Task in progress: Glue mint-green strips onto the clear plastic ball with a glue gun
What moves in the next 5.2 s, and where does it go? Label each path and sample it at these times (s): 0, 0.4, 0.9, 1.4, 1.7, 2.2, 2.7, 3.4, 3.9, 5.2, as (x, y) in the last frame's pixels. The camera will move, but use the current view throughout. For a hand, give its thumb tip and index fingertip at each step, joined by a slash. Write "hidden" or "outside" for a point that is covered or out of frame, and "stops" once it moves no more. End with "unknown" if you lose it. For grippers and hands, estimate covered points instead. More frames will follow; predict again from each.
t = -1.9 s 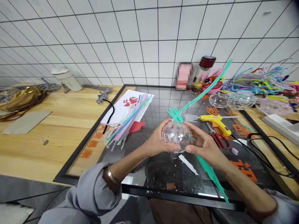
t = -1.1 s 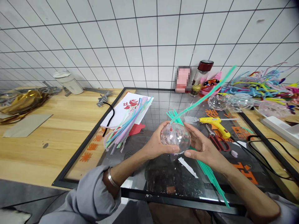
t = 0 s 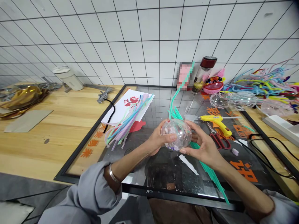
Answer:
mint-green pipe cleaner strip: (178, 90) (183, 89) (190, 91) (197, 87) (199, 85) (215, 86) (222, 85) (210, 82) (224, 95) (227, 98)
left hand: (178, 137)/(175, 123) (180, 140)/(175, 123) (183, 148)/(175, 121) (183, 154)/(174, 121) (182, 151)/(174, 121) (184, 156)/(175, 122) stops
right hand: (179, 150)/(183, 123) (179, 151)/(183, 123) (180, 151)/(184, 122) (180, 152)/(185, 124) (180, 153)/(185, 125) (184, 152)/(188, 127) (185, 152)/(188, 126) (185, 151)/(186, 126) (185, 150)/(185, 125) (183, 154)/(185, 125)

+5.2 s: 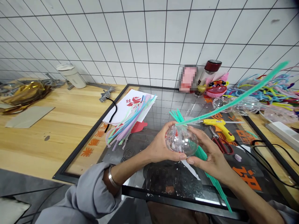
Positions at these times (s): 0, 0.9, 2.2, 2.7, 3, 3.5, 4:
mint-green pipe cleaner strip: (233, 103) (214, 96) (230, 118) (182, 100) (185, 101) (187, 101) (192, 101)
left hand: (188, 161)/(180, 125) (188, 160)/(180, 126) (188, 160)/(179, 127) (182, 143)/(181, 129) (182, 143)/(181, 130) (184, 148)/(180, 131) (185, 152)/(180, 129)

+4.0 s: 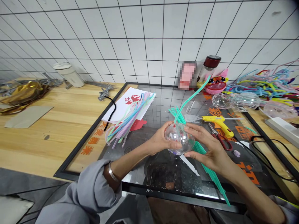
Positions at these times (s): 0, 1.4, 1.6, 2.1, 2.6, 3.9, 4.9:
mint-green pipe cleaner strip: (191, 98) (205, 100) (211, 103) (208, 101) (200, 99) (223, 116) (225, 118)
yellow glue gun: (219, 122) (219, 122) (219, 122) (219, 120) (227, 117) (218, 127) (217, 128)
left hand: (183, 148)/(179, 126) (183, 147)/(174, 122) (183, 147)/(174, 122) (184, 148)/(175, 123) (185, 146)/(175, 122) (188, 152)/(178, 124) (189, 156)/(179, 125)
right hand: (185, 155)/(184, 130) (210, 124)/(209, 117) (217, 120)/(222, 119) (214, 122)/(220, 128) (213, 124)/(224, 129) (211, 130)/(217, 139) (211, 131)/(221, 142)

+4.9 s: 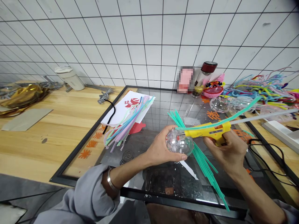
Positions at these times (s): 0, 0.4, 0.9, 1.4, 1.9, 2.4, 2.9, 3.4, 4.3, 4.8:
mint-green pipe cleaner strip: (222, 121) (228, 123) (226, 122) (227, 119) (228, 124) (232, 128) (231, 127) (231, 125) (222, 116) (226, 122)
yellow glue gun: (213, 132) (213, 130) (212, 131) (211, 129) stops
right hand: (209, 135)/(219, 146) (209, 134)/(219, 145) (209, 136)/(219, 146) (208, 135)/(219, 145) (203, 134)/(215, 143) (202, 134)/(211, 142) (204, 135)/(213, 143) (205, 136)/(214, 143) (204, 136)/(216, 143) (204, 133)/(216, 141)

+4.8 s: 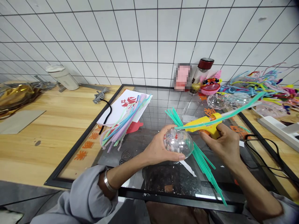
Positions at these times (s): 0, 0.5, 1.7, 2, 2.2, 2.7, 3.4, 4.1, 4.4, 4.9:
mint-green pipe cleaner strip: (223, 118) (209, 107) (223, 119) (224, 121) (227, 121) (226, 125) (227, 124) (224, 119) (212, 111) (211, 111)
yellow glue gun: (207, 124) (206, 128) (207, 126) (206, 128) (207, 125) (207, 126) (206, 127) (205, 127) (213, 119) (210, 123)
right hand: (201, 131)/(213, 138) (202, 133)/(213, 141) (203, 133)/(214, 139) (203, 134)/(212, 140) (203, 132)/(214, 139) (203, 133)/(213, 140) (203, 134)/(212, 140) (202, 134)/(207, 136) (208, 125)/(214, 130) (207, 127)/(215, 129)

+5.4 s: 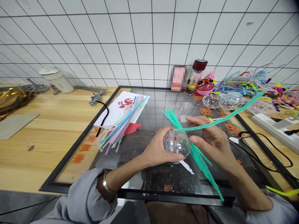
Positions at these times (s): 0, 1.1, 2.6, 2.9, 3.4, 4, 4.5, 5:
mint-green pipe cleaner strip: (221, 120) (221, 167) (209, 181) (209, 181) (209, 180) (210, 181) (214, 180) (219, 177)
left hand: (184, 159)/(175, 130) (185, 157)/(176, 130) (181, 157)/(174, 129) (182, 158)/(172, 123) (181, 156)/(174, 131) stops
right hand: (189, 136)/(186, 122) (188, 151)/(178, 149) (183, 155)/(175, 153) stops

